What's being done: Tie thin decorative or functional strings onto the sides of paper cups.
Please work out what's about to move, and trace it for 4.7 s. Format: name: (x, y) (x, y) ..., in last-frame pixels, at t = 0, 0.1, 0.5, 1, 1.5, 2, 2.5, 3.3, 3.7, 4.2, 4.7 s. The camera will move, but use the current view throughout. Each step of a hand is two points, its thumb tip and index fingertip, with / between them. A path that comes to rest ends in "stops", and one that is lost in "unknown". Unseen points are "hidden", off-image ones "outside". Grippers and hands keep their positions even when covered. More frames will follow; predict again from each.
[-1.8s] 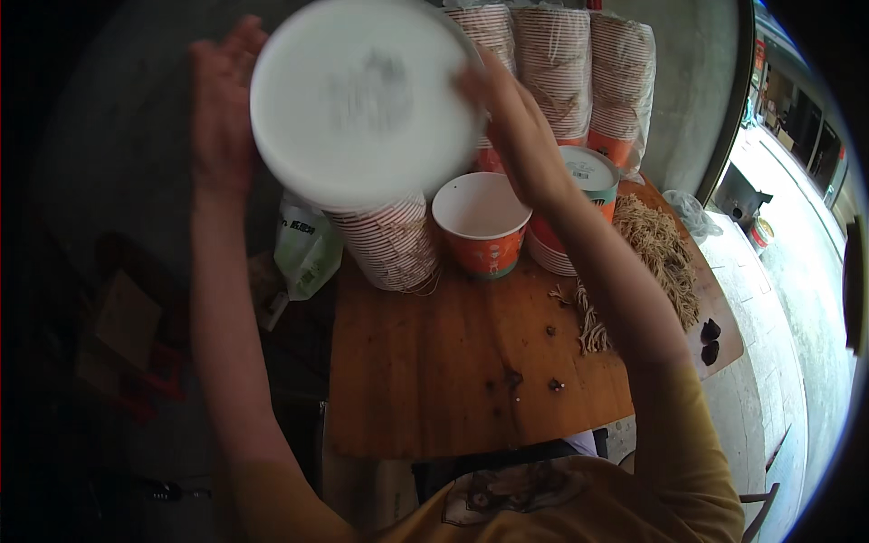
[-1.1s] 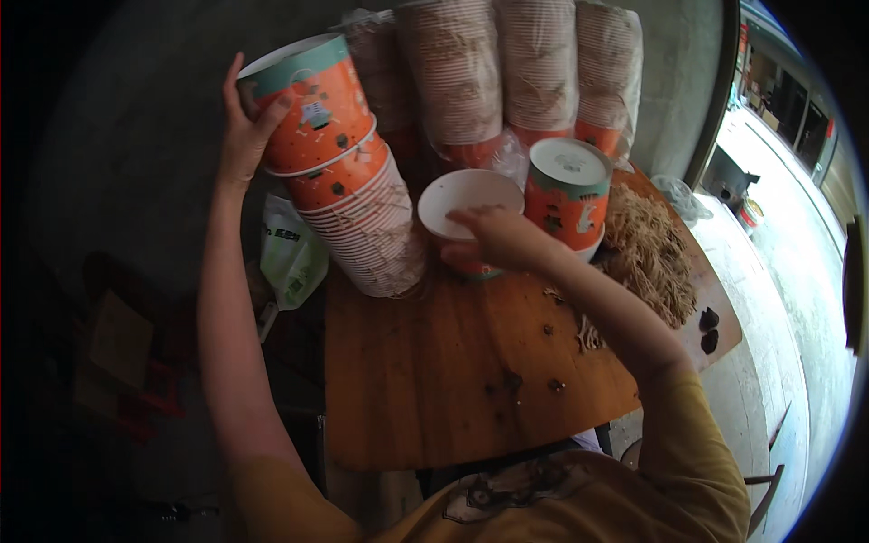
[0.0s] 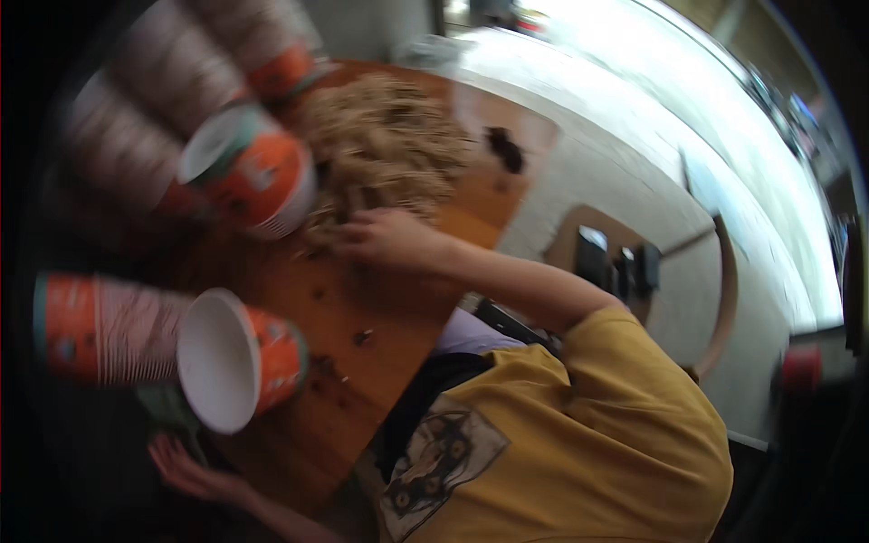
thin tan string: hidden hidden (348, 275) (316, 310) (304, 377) (302, 353) (294, 339) (300, 379) (303, 377) (308, 327) (266, 330)
left hand: (171, 456)/(150, 441) (187, 465)/(168, 448) (206, 460)/(189, 439) (349, 416)/(313, 403) (328, 446)/(314, 448) (199, 417)/(178, 406) (263, 376)/(249, 350) (302, 389)/(289, 393) (309, 392)/(295, 398) (281, 362)/(250, 346) (257, 374)/(248, 342)
right hand: (365, 255)/(348, 247) (355, 262)/(341, 252) (355, 273)/(347, 265) (333, 414)/(316, 410) (334, 433)/(323, 428) (306, 356)/(313, 355) (294, 341)/(301, 337) (306, 380)/(315, 387) (313, 379)/(319, 376) (307, 337)/(317, 335) (268, 336)/(274, 329)

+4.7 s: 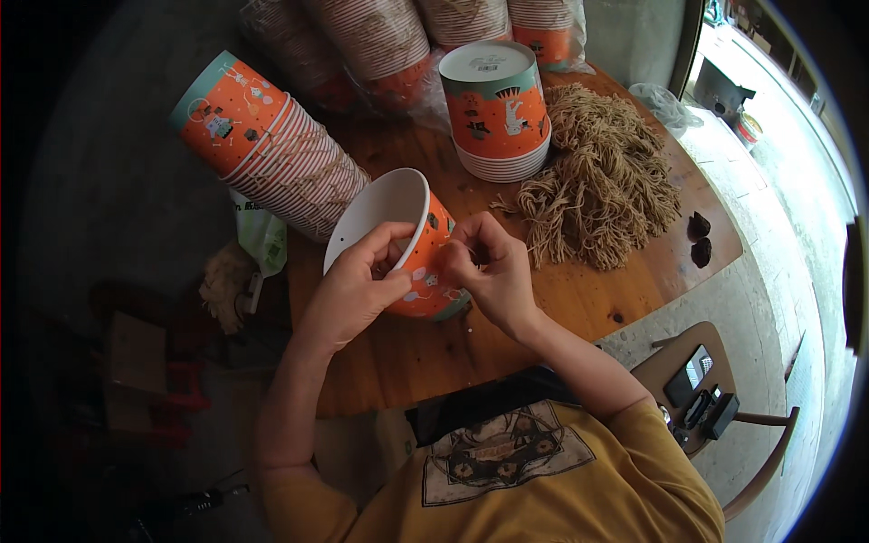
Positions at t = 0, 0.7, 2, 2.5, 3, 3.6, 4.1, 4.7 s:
thin tan string: (447, 243) (437, 234) (459, 216) (486, 212) (482, 222) (477, 235) (478, 239) (471, 233)
left hand: (417, 272)/(426, 242) (406, 284)/(420, 232) (463, 205)/(467, 208) (470, 220)/(474, 224) (473, 227)/(480, 224) (471, 244)/(468, 225) (471, 248)/(468, 228) (461, 239)/(465, 224)
right hand: (446, 249)/(454, 248) (439, 237)/(445, 237) (469, 220)/(462, 210) (493, 197)/(497, 186) (468, 254)/(482, 245) (485, 242)/(489, 228) (490, 242)/(493, 228) (483, 244)/(489, 233)

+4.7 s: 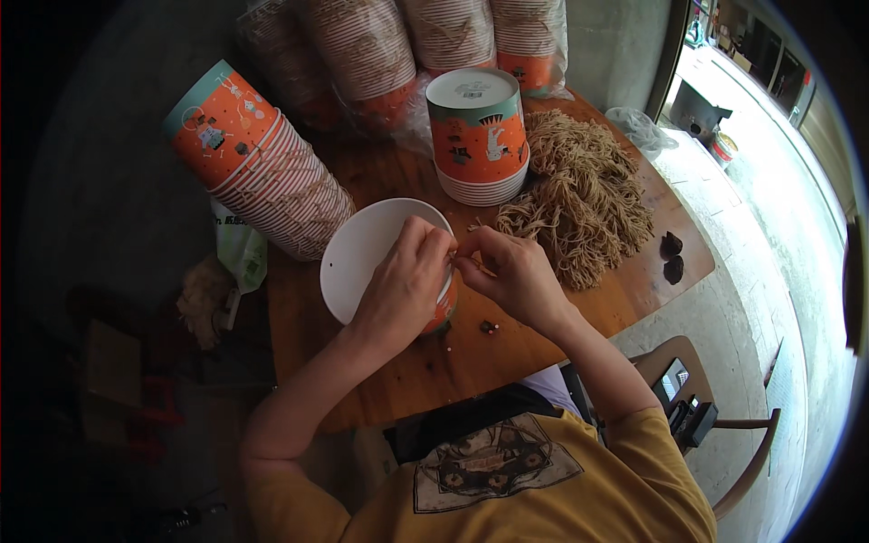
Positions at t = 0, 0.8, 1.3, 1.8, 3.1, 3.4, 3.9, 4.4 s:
thin tan string: (452, 254) (451, 257) (458, 256) (465, 254) (475, 263) (479, 258) (473, 263) (436, 281)
left hand: (443, 260)/(448, 245) (440, 259)/(437, 247) (449, 252)/(440, 234) (461, 252)/(448, 230) (454, 264)/(453, 252) (456, 263)/(449, 244) (464, 271)/(448, 255) (443, 306)/(440, 278)
right hand: (463, 264)/(470, 254) (456, 263)/(467, 260) (472, 258)/(476, 247) (476, 262)/(474, 248) (492, 253)/(488, 262) (488, 256)/(489, 261) (479, 264)/(485, 266) (447, 286)/(442, 275)

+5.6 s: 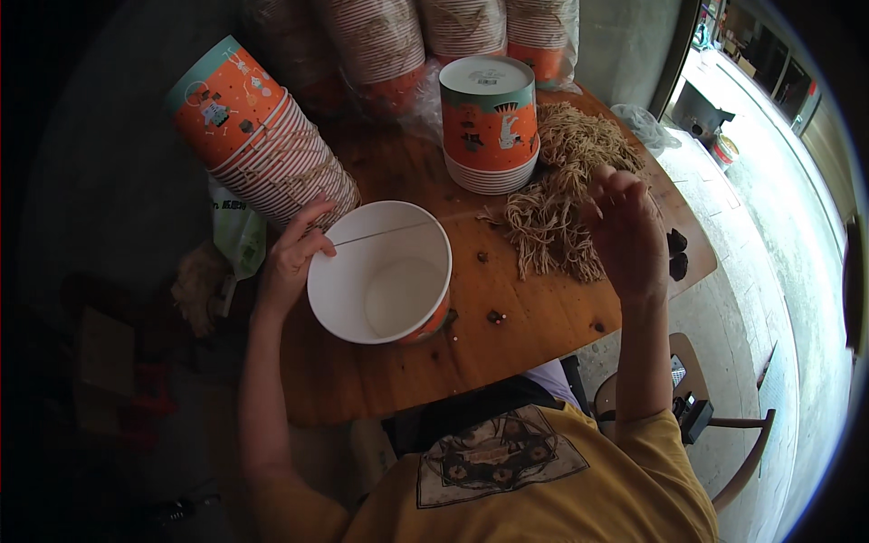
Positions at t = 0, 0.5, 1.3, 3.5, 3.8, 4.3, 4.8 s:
orange paper cup with teal base: (382, 273) (399, 260) (399, 260) (377, 257) (378, 256) (387, 254) (382, 258)
thin tan string: (387, 231) (436, 243) (394, 257) (366, 250) (372, 250) (385, 250) (385, 247)
left hand: (319, 243)/(324, 250) (375, 276)/(396, 252) outside (406, 290)/(412, 270) (414, 293)/(421, 275) (436, 271)/(436, 272) (415, 243)/(419, 248)
right hand: (646, 175)/(612, 168) (494, 262)/(474, 280) (491, 281)/(453, 283) (432, 286)/(436, 279) (435, 284)/(438, 275) (451, 280)/(463, 278) (469, 280)/(467, 257)

